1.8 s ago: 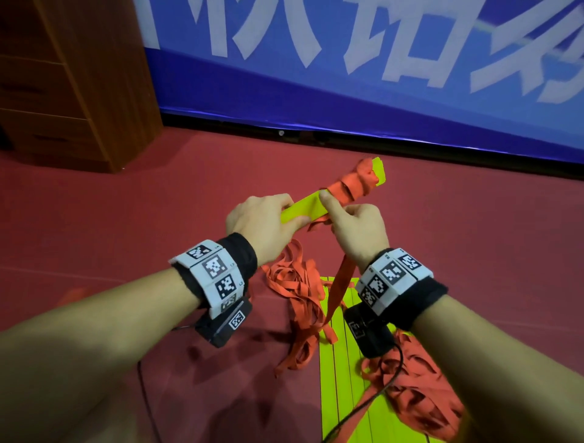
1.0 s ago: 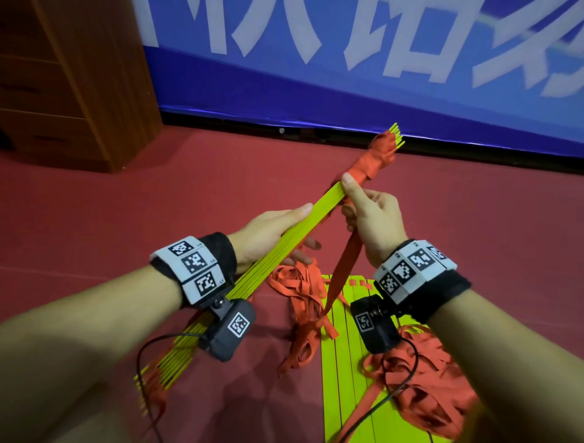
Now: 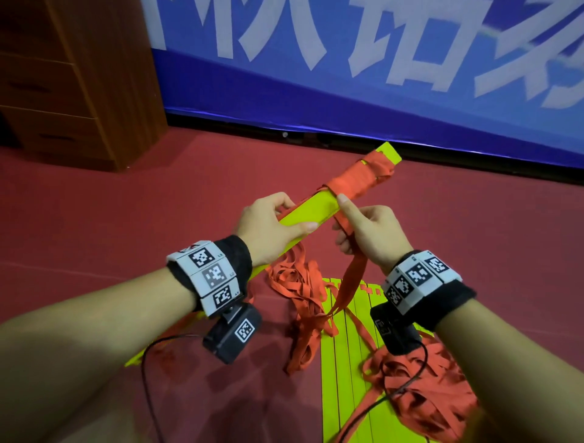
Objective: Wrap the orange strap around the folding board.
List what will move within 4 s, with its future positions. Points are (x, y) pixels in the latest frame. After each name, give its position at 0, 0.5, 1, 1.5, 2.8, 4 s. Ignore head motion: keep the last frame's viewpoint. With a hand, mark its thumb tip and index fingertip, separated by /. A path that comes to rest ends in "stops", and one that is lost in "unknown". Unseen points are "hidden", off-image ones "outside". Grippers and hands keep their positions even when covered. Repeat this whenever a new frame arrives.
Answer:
yellow-green folded slat board: (274, 240) (280, 235) (296, 242) (293, 254) (284, 241) (294, 241)
long orange strap: (345, 219) (348, 222) (360, 216) (353, 217) (347, 215) (354, 216)
left hand: (319, 221)/(294, 218) (323, 228)/(295, 217) (317, 207)/(310, 214) (317, 212)/(318, 241) (323, 224)/(294, 224) (307, 207)/(310, 241)
right hand: (339, 192)/(334, 229) (334, 185)/(335, 227) (352, 184)/(353, 212) (348, 187)/(340, 221) (340, 186)/(335, 225) (356, 191)/(344, 229)

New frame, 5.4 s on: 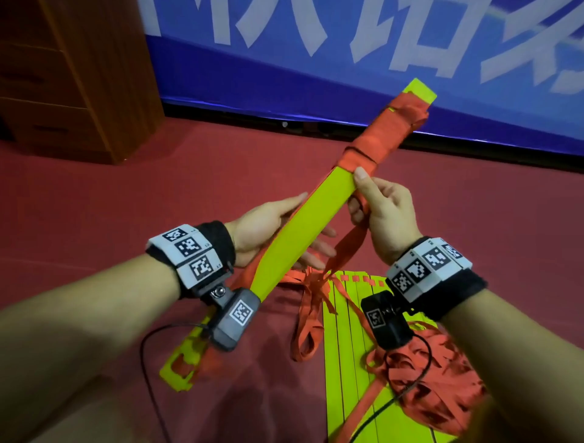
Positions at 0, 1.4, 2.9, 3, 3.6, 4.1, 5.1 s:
yellow-green folded slat board: (308, 225) (294, 208) (300, 207) (303, 206) (315, 225) (308, 223) (306, 205)
long orange strap: (361, 203) (347, 214) (349, 204) (348, 205) (356, 206) (354, 207) (341, 211)
left hand: (310, 196)/(331, 239) (321, 202)/(295, 207) (323, 206)/(304, 199) (324, 210)/(306, 203) (327, 199)/(329, 198) (314, 203)/(317, 215) (324, 204)/(302, 201)
right hand: (358, 171)/(344, 197) (337, 179)/(333, 219) (341, 172)/(337, 213) (341, 170)/(337, 213) (352, 177)/(343, 210) (350, 176)/(335, 210) (330, 179)/(329, 221)

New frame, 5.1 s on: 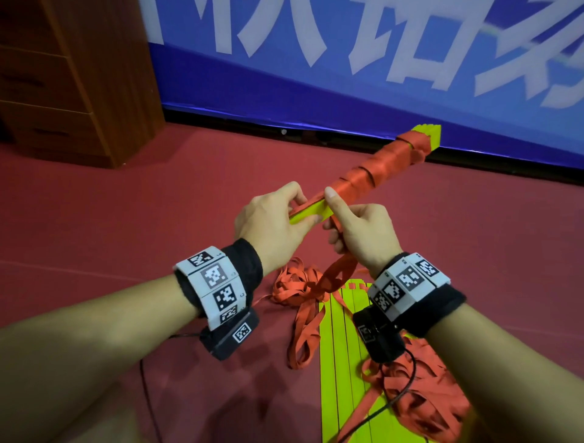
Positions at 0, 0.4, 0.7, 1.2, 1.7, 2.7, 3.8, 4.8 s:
yellow-green folded slat board: (304, 213) (311, 221) (312, 224) (306, 233) (301, 216) (305, 230) (303, 220) (311, 220)
left hand: (321, 213)/(300, 209) (328, 226)/(304, 220) (314, 199)/(318, 222) (315, 215)/(307, 224) (310, 215)/(296, 210) (313, 202)/(302, 230) (322, 224)/(301, 219) (327, 246)/(299, 217)
right hand: (327, 188)/(325, 229) (332, 194)/(331, 231) (344, 189)/(334, 223) (341, 195)/(330, 227) (333, 211)/(324, 234) (332, 193)/(326, 228) (336, 199)/(325, 244) (333, 199)/(327, 233)

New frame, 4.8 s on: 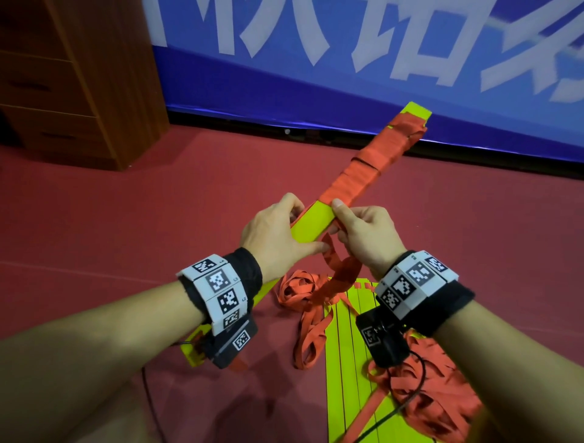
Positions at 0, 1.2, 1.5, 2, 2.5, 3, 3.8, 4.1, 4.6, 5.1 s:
yellow-green folded slat board: (315, 220) (313, 215) (318, 218) (318, 220) (314, 209) (311, 206) (314, 214) (323, 218) (324, 224) (321, 215)
long orange strap: (339, 216) (347, 221) (347, 220) (349, 217) (346, 217) (343, 213) (346, 221) (354, 221) (351, 220) (349, 223)
left hand: (331, 246)/(303, 217) (319, 221)/(307, 212) (330, 233)/(314, 216) (306, 208)/(320, 219) (308, 207)/(313, 211) (312, 200)/(307, 199) (320, 218)/(306, 212) (313, 201)/(311, 214) (323, 211)/(320, 236) (317, 206)/(311, 213)
right hand: (337, 198)/(331, 232) (343, 189)/(334, 229) (347, 192)/(334, 226) (347, 194)/(345, 233) (346, 190)/(333, 232) (347, 193)/(333, 226) (335, 187)/(327, 226) (349, 193)/(335, 224) (347, 196)/(336, 235) (348, 194)/(336, 246)

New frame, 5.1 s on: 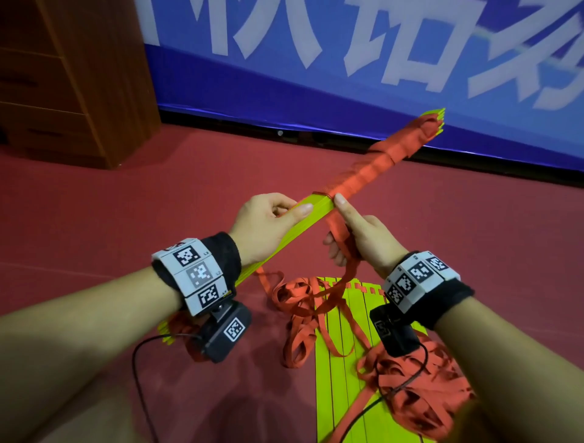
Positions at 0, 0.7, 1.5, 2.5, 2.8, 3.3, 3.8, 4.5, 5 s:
yellow-green folded slat board: (310, 213) (307, 211) (316, 218) (295, 205) (295, 204) (301, 206) (310, 213) (310, 215) (306, 202)
long orange strap: (338, 221) (330, 224) (340, 221) (321, 217) (322, 216) (326, 220) (333, 218) (332, 221) (322, 218)
left hand: (307, 204)/(301, 212) (313, 220)/(292, 213) (302, 208)/(317, 252) (297, 200)/(280, 224) (298, 202)/(277, 219) (307, 213)/(279, 218) (295, 203)/(284, 223) (295, 207)/(307, 249) (295, 193)/(290, 231)
right hand: (336, 192)/(325, 243) (323, 196)/(316, 236) (337, 195)/(328, 237) (318, 215)/(311, 231) (315, 220)/(312, 230) (320, 192)/(315, 229) (331, 200)/(322, 230) (329, 203)/(323, 230) (330, 206)/(309, 235)

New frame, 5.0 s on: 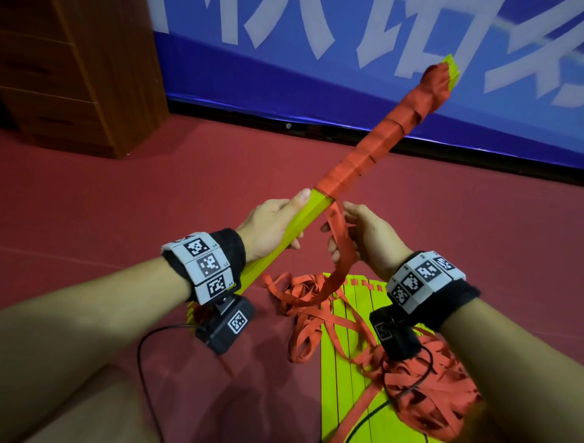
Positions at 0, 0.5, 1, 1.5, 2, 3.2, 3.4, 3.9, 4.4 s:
yellow-green folded slat board: (320, 197) (313, 198) (316, 204) (326, 200) (333, 198) (315, 194) (315, 193) (315, 196) (323, 192)
long orange strap: (336, 214) (329, 210) (336, 217) (345, 213) (352, 208) (332, 211) (332, 209) (334, 211) (343, 204)
left hand: (310, 187)/(302, 227) (305, 190)/(287, 216) (317, 206)/(289, 219) (306, 185)/(294, 222) (316, 191)/(332, 239) (309, 197)/(292, 216) (311, 198)/(292, 214) (316, 207)/(287, 207) (321, 203)/(294, 202)
right hand: (344, 202)/(322, 231) (331, 217)/(319, 229) (330, 187)/(321, 229) (343, 189)/(332, 222) (352, 183)/(342, 214) (331, 213)/(319, 227) (336, 208)/(316, 212) (335, 212)/(320, 226) (340, 185)/(328, 219)

